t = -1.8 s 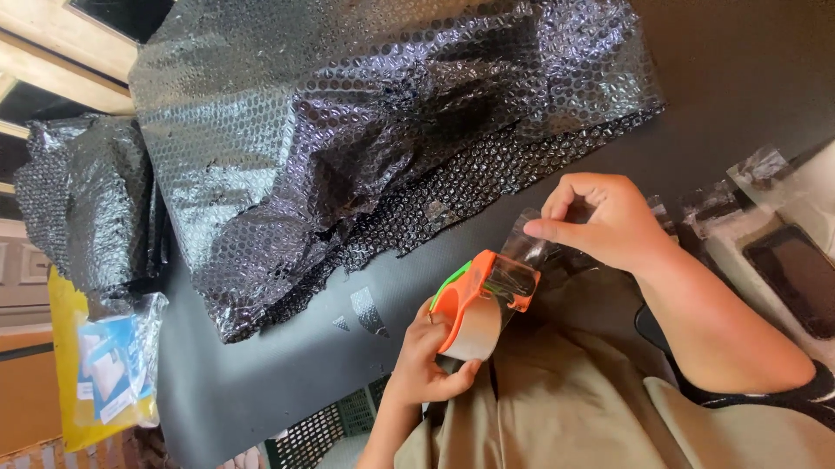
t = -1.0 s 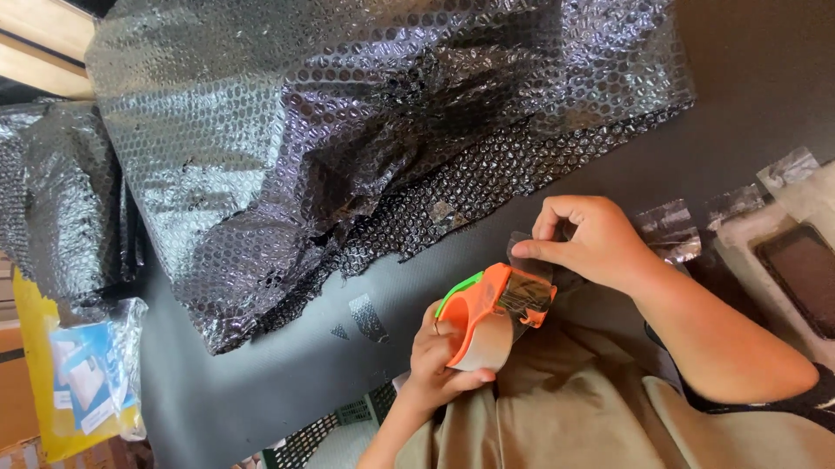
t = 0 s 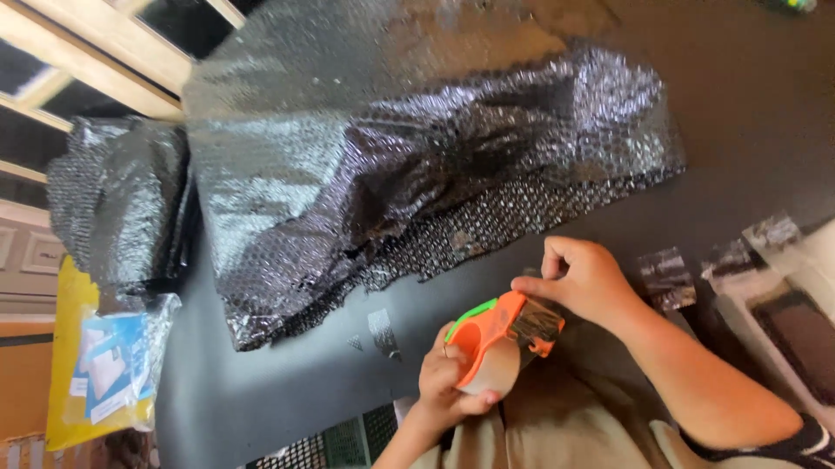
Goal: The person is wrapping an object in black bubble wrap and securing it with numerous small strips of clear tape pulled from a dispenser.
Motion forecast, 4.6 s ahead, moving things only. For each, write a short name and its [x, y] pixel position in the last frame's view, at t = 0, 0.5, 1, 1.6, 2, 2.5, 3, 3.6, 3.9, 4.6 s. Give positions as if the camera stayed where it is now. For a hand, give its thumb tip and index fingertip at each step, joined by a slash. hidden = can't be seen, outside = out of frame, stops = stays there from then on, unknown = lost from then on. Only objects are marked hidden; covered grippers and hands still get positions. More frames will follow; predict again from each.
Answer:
orange tape dispenser with clear tape roll: [496, 344] [494, 347] [407, 333] [177, 388] [200, 386] [197, 396] [197, 396] [197, 396] [197, 396] [170, 409]
large package in black bubble wrap: [411, 137] [411, 137] [411, 137] [411, 137] [411, 137] [411, 137] [396, 129] [385, 131] [385, 151] [412, 154]
short strip of clear tape: [534, 284] [532, 284] [525, 290] [512, 335] [517, 341] [527, 350] stops
left hand: [493, 395]/[458, 383] [499, 397]/[461, 390] [430, 381]/[436, 311] [225, 372]/[217, 416] [239, 374]/[202, 401] [297, 308]/[278, 300] [417, 233]/[410, 210] [226, 246]/[214, 236] [237, 274]/[221, 259] [189, 408]/[130, 415]
right hand: [513, 286]/[558, 280] [512, 282]/[556, 274] [533, 290]/[556, 285] [524, 351]/[537, 343] [528, 338]/[543, 327] [475, 281]/[461, 246] [466, 186]/[457, 165] [586, 65]/[588, 38] [599, 98]/[589, 50] unknown

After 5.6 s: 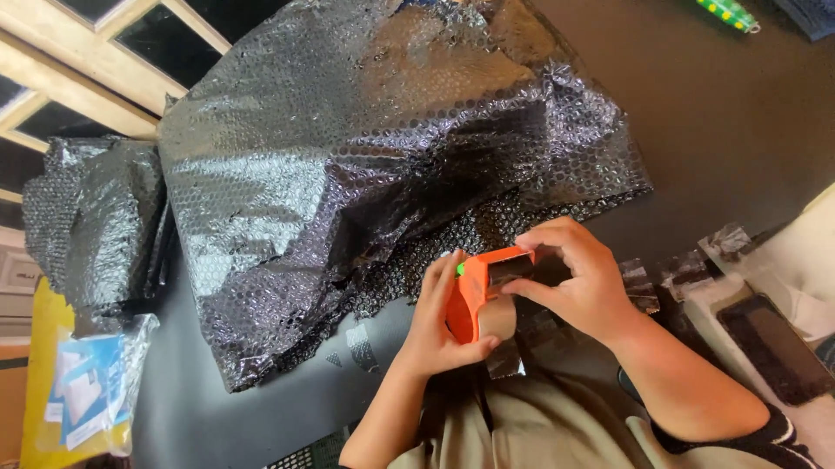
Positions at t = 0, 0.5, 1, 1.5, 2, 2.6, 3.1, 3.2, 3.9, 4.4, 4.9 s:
orange tape dispenser with clear tape roll: [485, 294] [492, 278] [482, 278] [470, 319] [453, 353] [443, 387] [161, 379] [153, 383] [159, 370] [163, 359] [163, 359]
large package in black bubble wrap: [385, 169] [385, 169] [385, 169] [385, 169] [385, 169] [385, 169] [385, 169] [385, 169] [385, 169] [378, 155] [367, 162]
long strip of clear tape: hidden hidden hidden hidden [569, 309] [506, 314] [483, 309] [515, 310] outside outside outside
left hand: [501, 341]/[458, 252] [510, 339]/[490, 316] [492, 337]/[475, 327] [489, 390]/[438, 367] [448, 415]/[410, 387] [408, 451]/[393, 429] [209, 410]/[196, 428] [195, 383]/[177, 411] [202, 232]/[179, 193] [403, 120]/[384, 95] [459, 45]/[448, 34]
right hand: [508, 284]/[518, 238] [518, 252]/[525, 259] [519, 284]/[531, 277] [539, 310]/[562, 319] [630, 270]/[666, 274] [493, 289]/[523, 284] [505, 323]/[525, 312] [521, 333]/[541, 301] outside outside outside/[514, 8]

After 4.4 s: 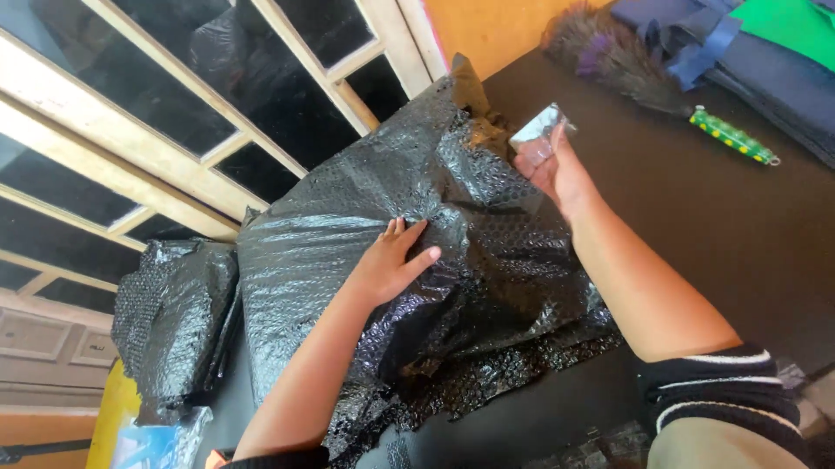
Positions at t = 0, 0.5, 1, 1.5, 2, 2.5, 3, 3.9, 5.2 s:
large package in black bubble wrap: [417, 267] [407, 271] [407, 274] [405, 274] [399, 270] [400, 270] [400, 278] [397, 277] [386, 271]
long strip of clear tape: [540, 132] [548, 139] [517, 107] [505, 127] [518, 141] [519, 139] [487, 144] [471, 159] [479, 158]
left hand: [441, 252]/[425, 223] [489, 183]/[479, 171] [475, 194]/[459, 194] [448, 190]/[449, 181] [478, 185]/[478, 179] [489, 210]/[492, 196] [496, 207]/[494, 196] [504, 203]/[505, 196] [481, 201]/[478, 180]
right hand: [567, 123]/[534, 142] [578, 131]/[536, 151] [524, 107]/[533, 103] [522, 126]/[511, 135] [560, 130]/[519, 145] [553, 126]/[519, 136] [455, 157]/[494, 138] [456, 168]/[496, 141] [494, 142]/[507, 143]

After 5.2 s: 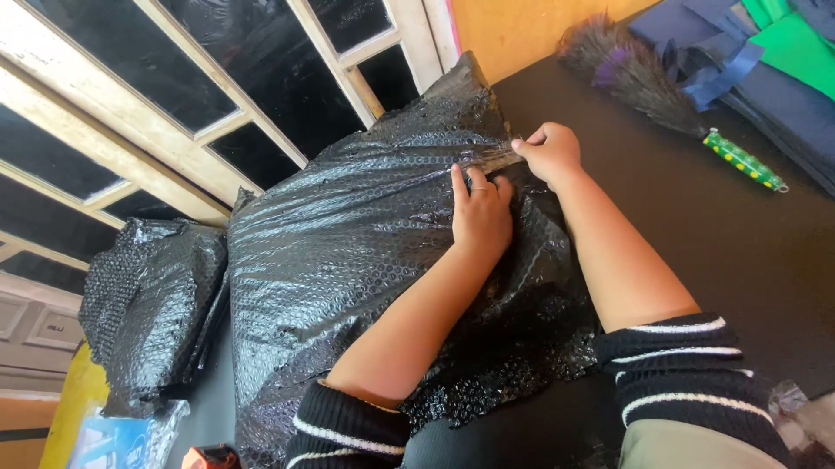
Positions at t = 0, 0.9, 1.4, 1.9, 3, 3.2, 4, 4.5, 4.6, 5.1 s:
large package in black bubble wrap: [391, 267] [399, 262] [405, 263] [399, 280] [405, 278] [405, 275] [397, 279] [404, 287] [403, 295] [405, 316]
left hand: [501, 203]/[500, 182] [508, 207]/[502, 196] [499, 184]/[487, 157] [560, 355]/[539, 262] [402, 378]/[385, 338] [423, 392]/[414, 357] [433, 413]/[412, 362] [428, 389]/[415, 368] [431, 399]/[416, 374] [333, 424]/[333, 416]
right hand: [516, 144]/[528, 147] [519, 165]/[514, 160] [498, 158]/[514, 147] [462, 188]/[474, 155] [464, 349]/[467, 335] [462, 359]/[465, 321] [490, 355]/[490, 304] [547, 420]/[527, 349] [590, 426]/[563, 359] outside

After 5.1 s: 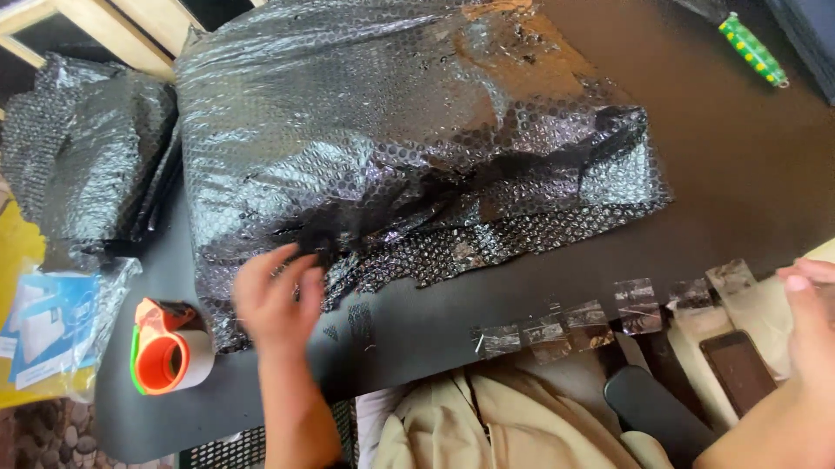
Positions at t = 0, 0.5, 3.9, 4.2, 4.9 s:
large package in black bubble wrap: [391, 150] [391, 150] [413, 129] [411, 126] [399, 127]
left hand: [310, 268]/[309, 262] [188, 370]/[122, 380] [214, 42]/[216, 51] [202, 31]/[215, 57] [198, 25]/[228, 66]
right hand: [796, 278]/[788, 269] [760, 265]/[760, 257] unknown

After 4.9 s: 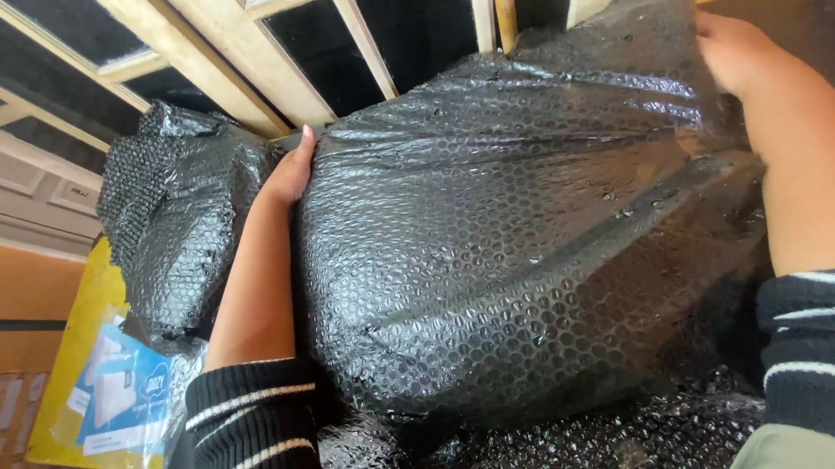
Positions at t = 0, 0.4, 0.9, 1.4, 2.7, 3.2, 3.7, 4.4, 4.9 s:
large package in black bubble wrap: [515, 234] [522, 248] [521, 257] [521, 257] [536, 253] [540, 254] [532, 248] [530, 251] [517, 241]
left hand: [310, 120]/[330, 149] [344, 134]/[324, 163] [306, 157]/[257, 134] [424, 383]/[392, 297] outside/[555, 452] outside/[583, 446] outside/[584, 438] outside/[569, 408] [574, 431]/[548, 399]
right hand: [683, 37]/[670, 28] [691, 50]/[685, 72] [669, 124]/[659, 56] [656, 287]/[663, 174] outside/[609, 452] outside/[672, 420] outside/[714, 421] outside/[665, 467] [636, 386]/[619, 379]

